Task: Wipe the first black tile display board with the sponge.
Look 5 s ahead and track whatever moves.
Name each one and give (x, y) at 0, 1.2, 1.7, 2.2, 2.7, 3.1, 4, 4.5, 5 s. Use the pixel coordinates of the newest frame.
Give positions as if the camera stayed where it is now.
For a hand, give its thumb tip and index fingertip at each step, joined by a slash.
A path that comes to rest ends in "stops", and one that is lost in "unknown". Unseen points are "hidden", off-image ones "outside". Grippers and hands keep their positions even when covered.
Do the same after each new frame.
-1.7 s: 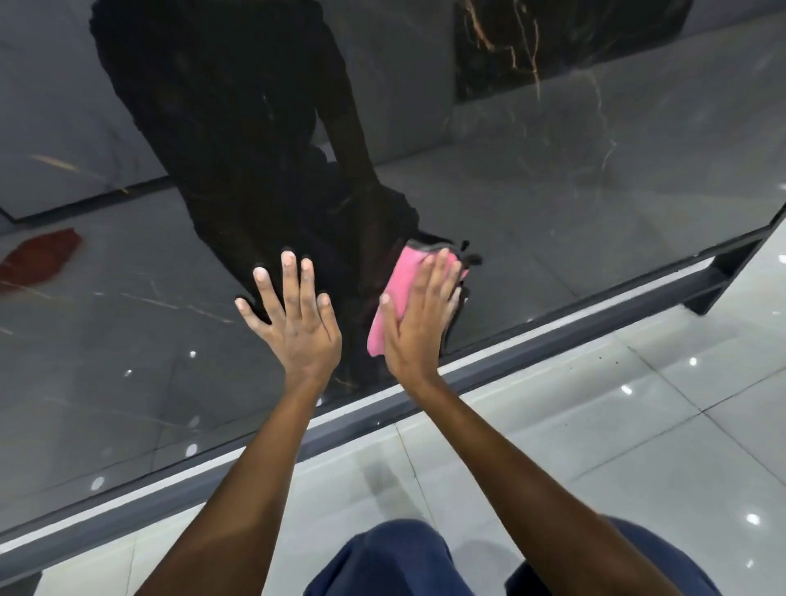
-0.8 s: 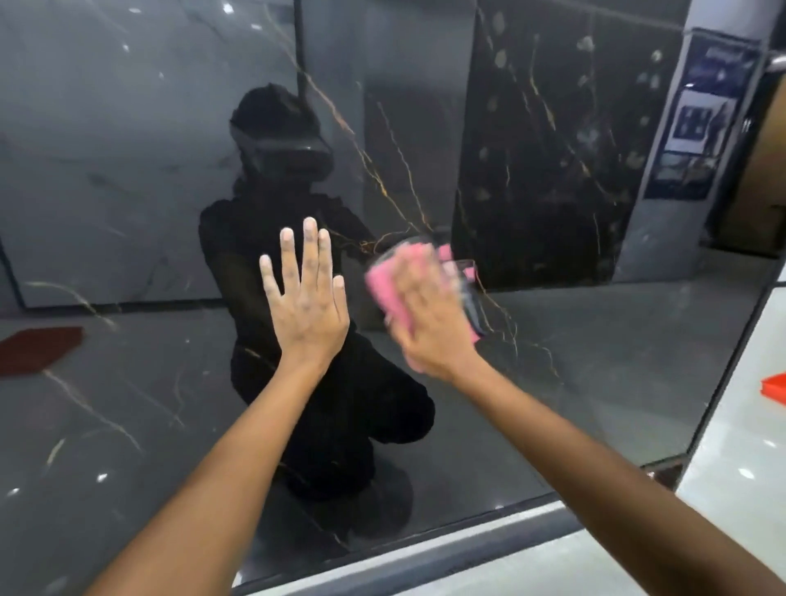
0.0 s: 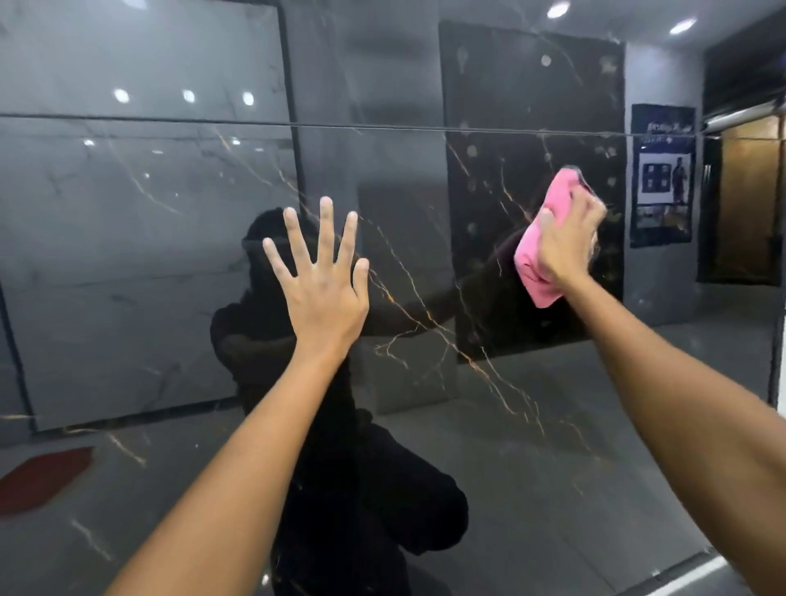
pink cleaning sponge cloth with dark trim: (553, 236) (519, 189) (621, 242) (594, 160) (575, 232) (531, 390) (512, 324) (521, 383) (439, 433)
left hand: (356, 259)/(340, 213) (354, 256)/(336, 215) (442, 229)/(416, 192) (443, 245)/(417, 206) (446, 246)/(423, 205) (461, 257)/(444, 217) (435, 376)/(421, 339) (381, 392)/(359, 358) (336, 407)/(306, 373)
right hand: (524, 218)/(550, 197) (508, 177)/(532, 135) (617, 224)/(639, 202) (562, 163)/(577, 110) (564, 249)/(544, 212) (531, 414)/(493, 401) (498, 369)/(480, 330) (508, 400)/(487, 365) (452, 466)/(421, 454)

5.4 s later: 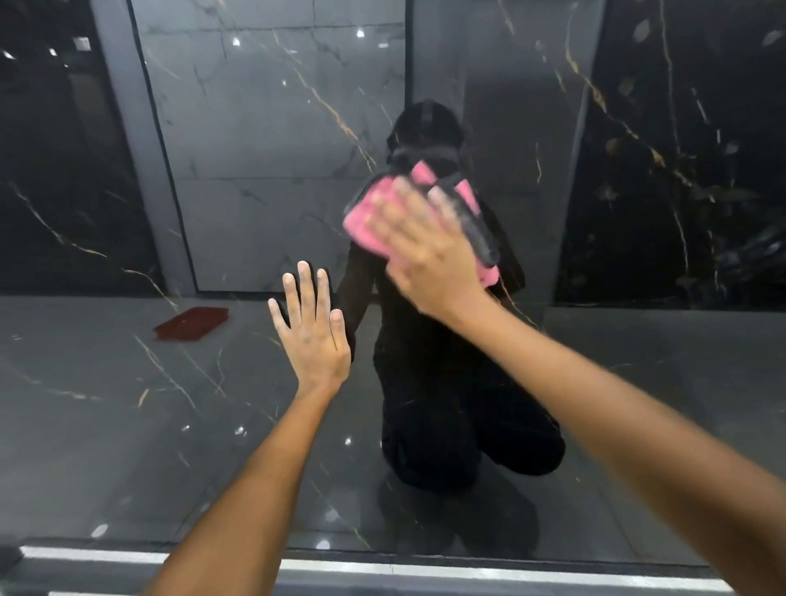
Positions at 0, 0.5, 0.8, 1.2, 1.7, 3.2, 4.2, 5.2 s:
pink cleaning sponge cloth with dark trim: (418, 227) (615, 249) (571, 440) (516, 401) (593, 444) (568, 550) (593, 493) (617, 373)
left hand: (326, 308)/(309, 269) (370, 327)/(349, 289) (439, 388)/(428, 352) (438, 394)/(428, 360) (441, 398)/(431, 366) (497, 466)/(497, 435) (515, 464)/(510, 428) (517, 350)/(501, 314)
right hand: (403, 276)/(370, 241) (573, 262)/(579, 207) (570, 440)/(523, 430) (503, 441)/(482, 412) (559, 444)/(572, 406) (578, 533)/(615, 550) (577, 482)/(622, 462) (595, 377)/(609, 332)

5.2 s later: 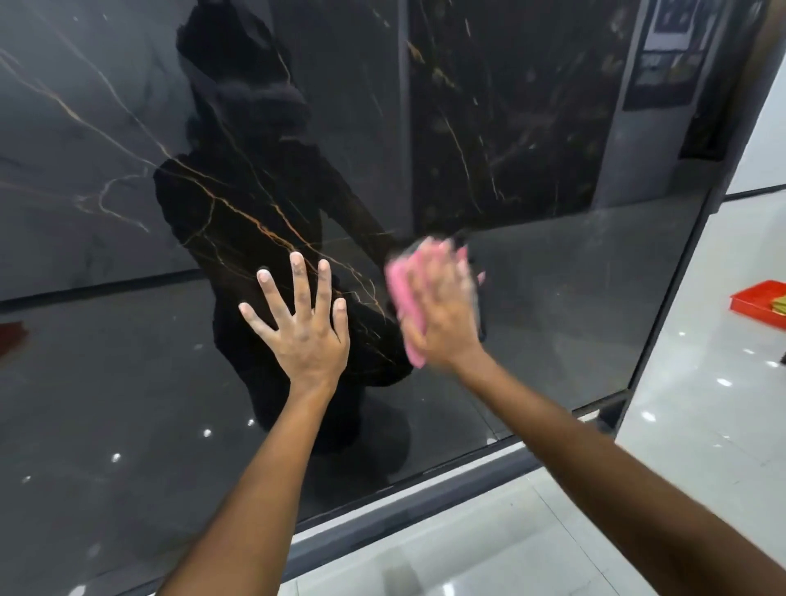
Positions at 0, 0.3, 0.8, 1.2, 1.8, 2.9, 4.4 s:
pink cleaning sponge cloth with dark trim: (430, 295) (550, 166) (556, 156) (527, 99) (580, 9) (461, 95) (556, 8)
left hand: (334, 295)/(304, 259) (334, 296)/(306, 261) (335, 218)/(318, 168) (287, 70)/outside (290, 71)/outside outside (467, 35)/outside
right hand: (415, 303)/(416, 256) (543, 150)/(587, 123) (529, 143)/(571, 102) (530, 94)/(548, 38) outside (435, 163)/(404, 76) (545, 50)/outside

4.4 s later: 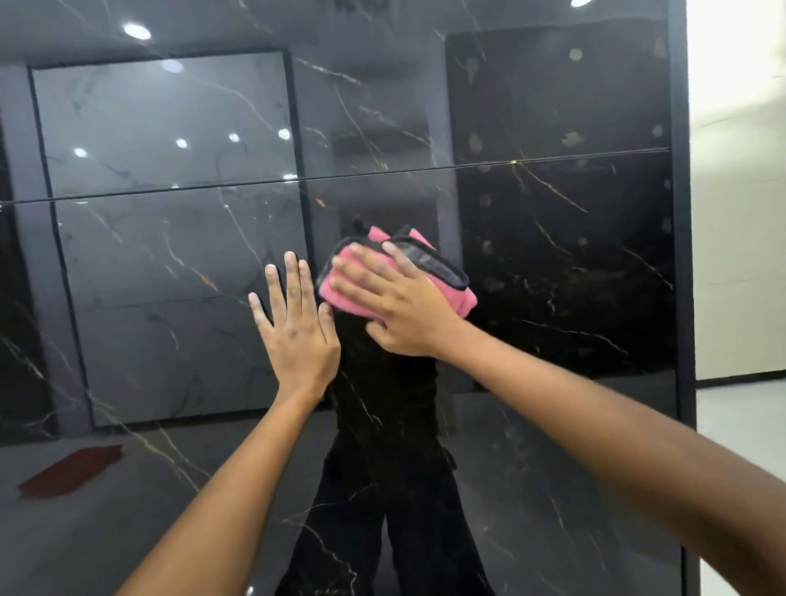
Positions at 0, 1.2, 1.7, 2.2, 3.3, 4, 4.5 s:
pink cleaning sponge cloth with dark trim: (395, 278) (449, 373) (437, 406) (442, 503) (416, 564) outside outside
left hand: (321, 302)/(293, 262) (303, 418)/(278, 381) (302, 420)/(280, 382) (303, 550)/(288, 511) (307, 575)/(290, 538) outside/(357, 566) outside/(366, 587)
right hand: (389, 307)/(355, 264) (434, 381)/(399, 346) (426, 429)/(389, 399) (444, 513)/(401, 489) (401, 581)/(372, 547) outside outside

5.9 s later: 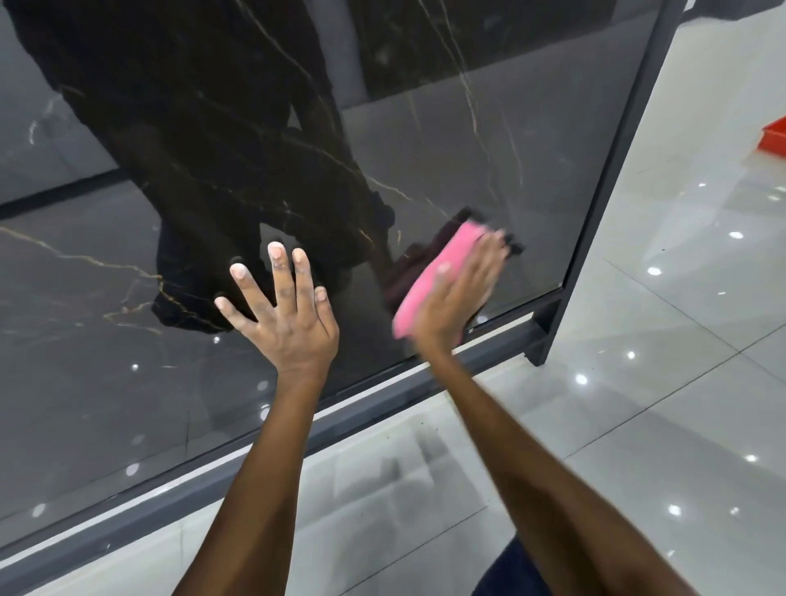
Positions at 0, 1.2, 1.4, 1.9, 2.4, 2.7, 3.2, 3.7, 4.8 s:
pink cleaning sponge cloth with dark trim: (445, 278) (318, 57) (357, 176) (347, 358) (326, 100) outside outside hidden hidden
left hand: (313, 287)/(281, 247) (171, 176)/(71, 93) (111, 250)/(48, 192) (94, 323)/(16, 282) (60, 183)/outside outside outside unknown
right hand: (458, 251)/(485, 232) (274, 94)/outside (329, 198)/(273, 165) (327, 368)/(290, 384) (300, 141)/(229, 99) outside unknown

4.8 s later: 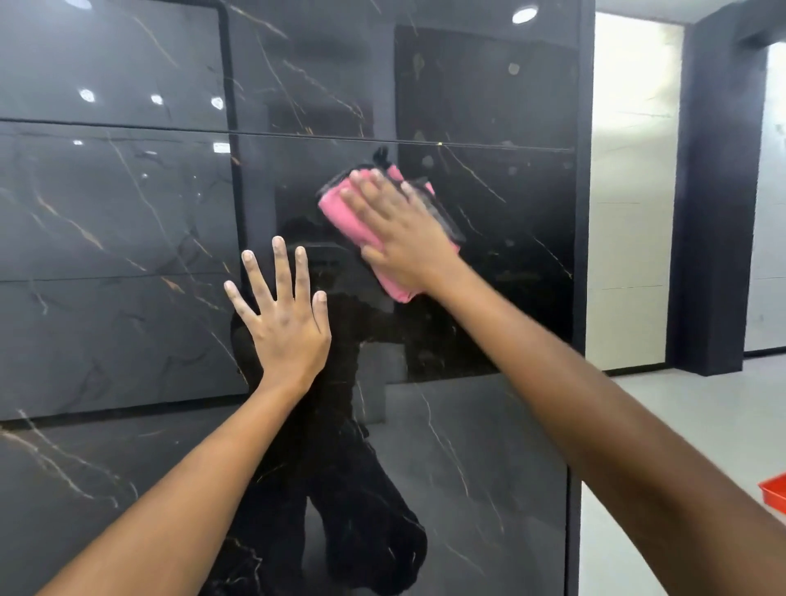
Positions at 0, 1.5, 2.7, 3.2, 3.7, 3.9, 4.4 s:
pink cleaning sponge cloth with dark trim: (387, 227) (490, 233) (544, 435) (471, 417) (460, 389) (471, 537) (470, 549)
left hand: (316, 292)/(294, 248) (399, 291)/(389, 248) (387, 362)/(376, 322) (386, 364)/(375, 324) (386, 367)/(378, 328) (379, 451)/(369, 408) (367, 481)/(357, 443)
right hand: (366, 240)/(348, 181) (479, 267)/(465, 219) (516, 441)/(535, 396) (455, 445)/(435, 401) (448, 436)/(434, 394) (473, 544)/(430, 532) (466, 568)/(424, 560)

